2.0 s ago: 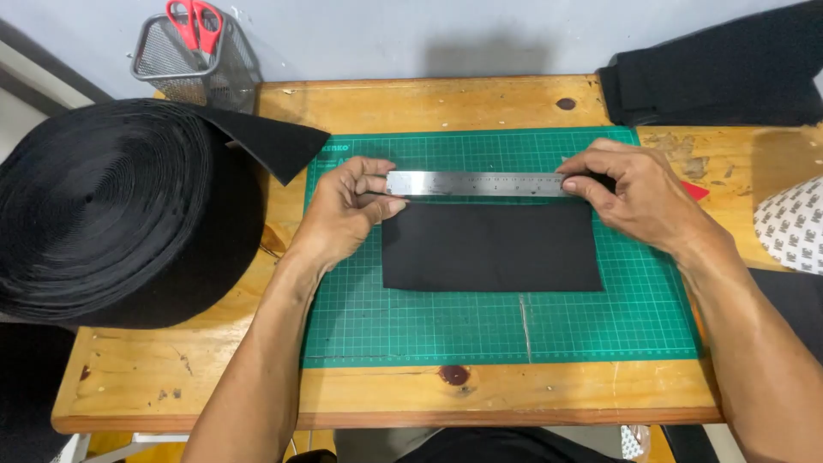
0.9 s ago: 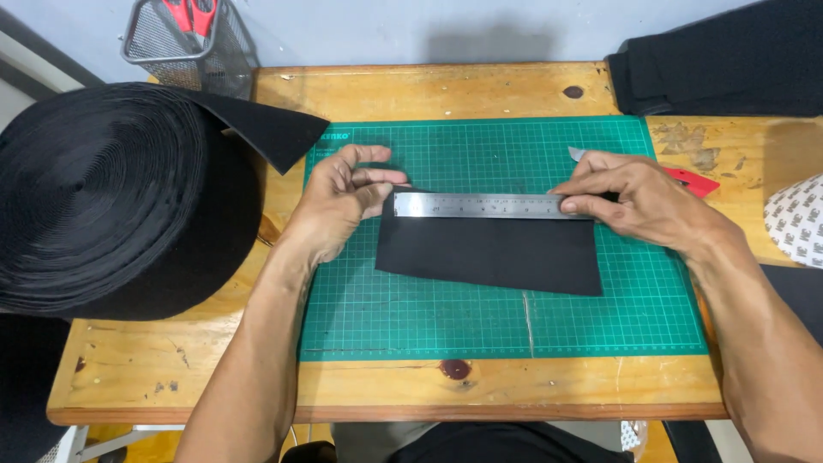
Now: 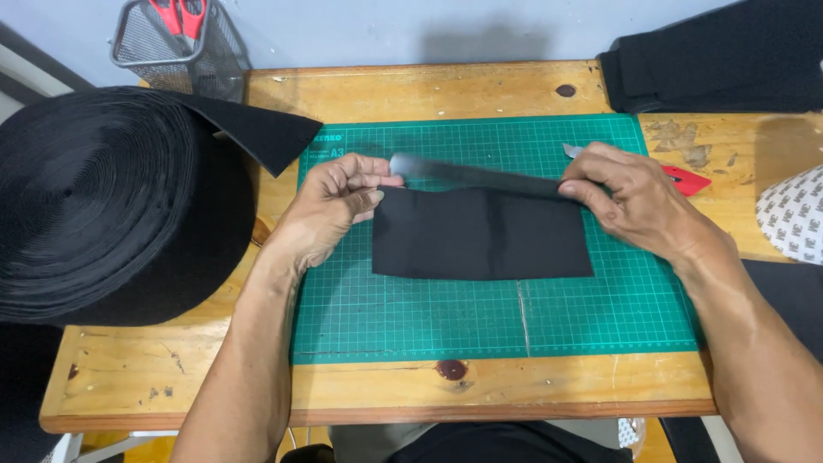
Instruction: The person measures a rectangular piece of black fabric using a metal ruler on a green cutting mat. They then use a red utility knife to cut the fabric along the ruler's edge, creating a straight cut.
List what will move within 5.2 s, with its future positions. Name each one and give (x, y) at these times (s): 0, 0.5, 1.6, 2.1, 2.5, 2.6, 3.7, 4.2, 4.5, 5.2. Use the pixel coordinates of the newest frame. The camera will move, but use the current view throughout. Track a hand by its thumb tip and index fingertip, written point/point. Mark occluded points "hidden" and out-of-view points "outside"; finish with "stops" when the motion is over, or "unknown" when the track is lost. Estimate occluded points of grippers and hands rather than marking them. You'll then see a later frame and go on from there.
metal ruler: (525, 185) (524, 181) (515, 247) (512, 291) (516, 298) stops
left hand: (378, 195)/(390, 174) (384, 193)/(390, 170) (373, 190)/(383, 167) (396, 256)/(389, 222) (383, 275)/(381, 230) (383, 274)/(380, 229) (382, 269)/(395, 226) (381, 270)/(397, 228) (382, 272)/(396, 227) (386, 275)/(394, 231)
right hand: (562, 187)/(569, 191) (555, 195)/(531, 171) (550, 264)/(515, 235) (553, 309)/(515, 278) (550, 319)/(543, 265) (577, 277)/(581, 234) (564, 243)/(576, 198) (572, 243)/(592, 183) (572, 260)/(590, 178) (576, 261)/(585, 179)

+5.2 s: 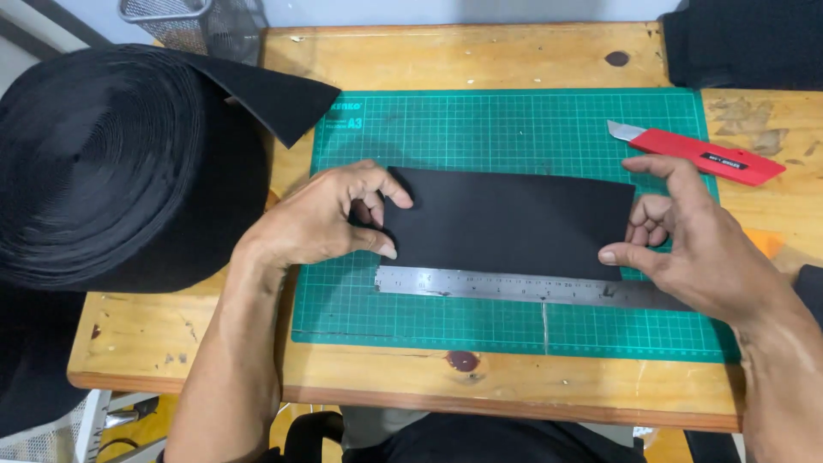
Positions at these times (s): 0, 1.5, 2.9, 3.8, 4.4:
right hand: (604, 255)/(625, 163) (603, 254)/(625, 203) (607, 265)/(604, 252) stops

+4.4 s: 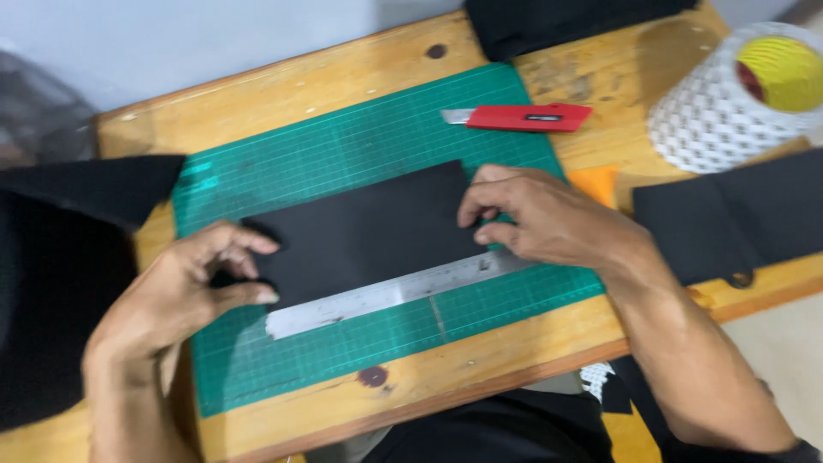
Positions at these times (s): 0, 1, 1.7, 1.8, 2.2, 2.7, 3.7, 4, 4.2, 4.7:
left hand: (272, 300)/(272, 252) (273, 303)/(272, 255) (275, 302)/(274, 256) (273, 303)/(273, 255) (274, 304)/(273, 254) (276, 302)/(275, 257) (242, 242)/(267, 236) (240, 267)/(266, 230) (245, 243)/(250, 234) (268, 252)/(241, 284)
right hand: (478, 240)/(467, 229) (482, 239)/(470, 232) (480, 243)/(470, 234) (481, 241)/(471, 231) (479, 242)/(469, 231) (479, 241)/(468, 229) (471, 208)/(463, 200) (490, 206)/(458, 190) (472, 194)/(466, 183) (462, 203)/(463, 108)

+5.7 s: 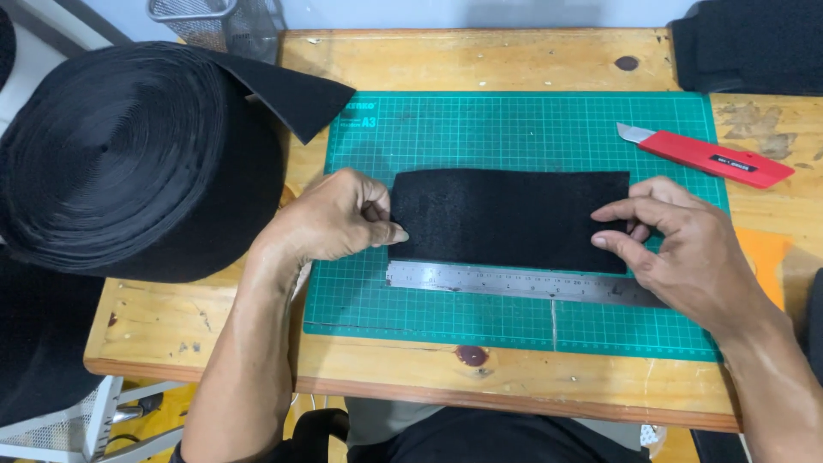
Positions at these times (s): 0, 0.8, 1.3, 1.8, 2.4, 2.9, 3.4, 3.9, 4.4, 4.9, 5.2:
right hand: (596, 241)/(594, 222) (599, 239)/(597, 212) (604, 238)/(602, 213) (602, 240)/(600, 217) (602, 247)/(593, 219) (604, 246)/(595, 218) (609, 249)/(595, 220) (613, 251)/(598, 221) stops

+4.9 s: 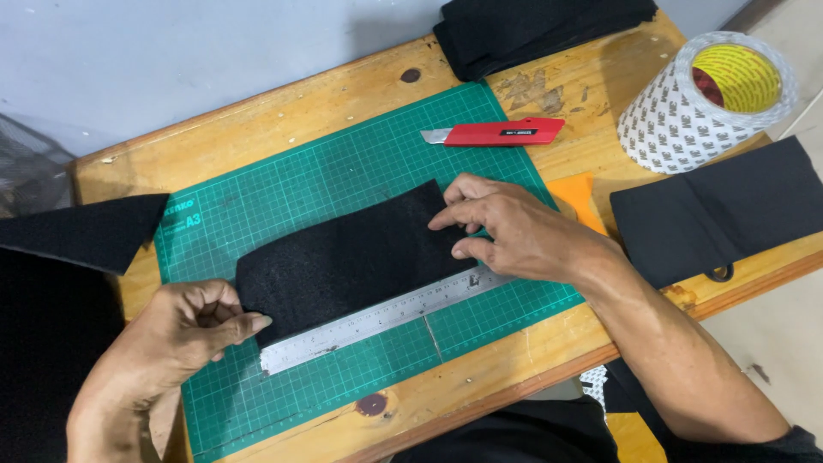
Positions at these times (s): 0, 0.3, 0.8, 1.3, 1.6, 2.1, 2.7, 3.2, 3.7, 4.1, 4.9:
metal ruler: (417, 304) (417, 304) (417, 304) (417, 304) (417, 304) (393, 292) (377, 268) (484, 188) (293, 173) (293, 173) (344, 184)
rectangular black fabric piece: (354, 262) (354, 263) (354, 249) (357, 232) (327, 200) (287, 168) (279, 164) (283, 175) (316, 225) (314, 280) (330, 263)
left hand: (267, 321)/(229, 339) (269, 322)/(225, 340) (261, 304)/(227, 320) (249, 253)/(237, 252) (221, 236)/(207, 244) (179, 225)/(172, 232) (174, 225)/(167, 240) (178, 228)/(169, 245) (212, 240)/(206, 241) (204, 256)/(196, 245) (236, 248)/(189, 216)
right hand: (453, 255)/(431, 229) (454, 255)/(433, 231) (439, 224)/(435, 219) (450, 203)/(453, 184) (447, 208)/(454, 187) (400, 281)/(400, 285) (397, 280)/(375, 274) (380, 184)/(394, 190) (392, 208)/(392, 184) (425, 323)/(410, 329) (423, 222)/(424, 197)

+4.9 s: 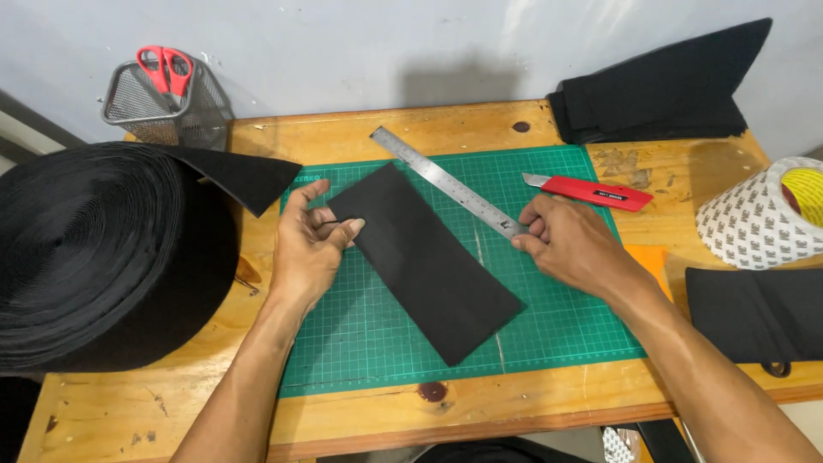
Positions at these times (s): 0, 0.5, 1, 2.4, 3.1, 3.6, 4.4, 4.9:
metal ruler: (465, 197) (473, 198) (483, 200) (491, 262) (476, 269) (471, 269) (465, 246) (457, 269)
rectangular black fabric piece: (422, 261) (424, 266) (429, 264) (398, 249) stops
left hand: (354, 225)/(323, 189) (360, 228)/(330, 191) (364, 219)/(352, 219) (311, 190)/(325, 179) (407, 307)/(403, 291) (395, 283)/(397, 293) (354, 213)/(390, 234) (372, 268)/(385, 259)
right hand: (520, 247)/(524, 228) (529, 250)/(529, 227) (528, 263)/(534, 235) (563, 275)/(529, 255) (532, 269)/(508, 249) (529, 266)/(509, 244) (536, 248)/(527, 246) (517, 264)/(504, 259)

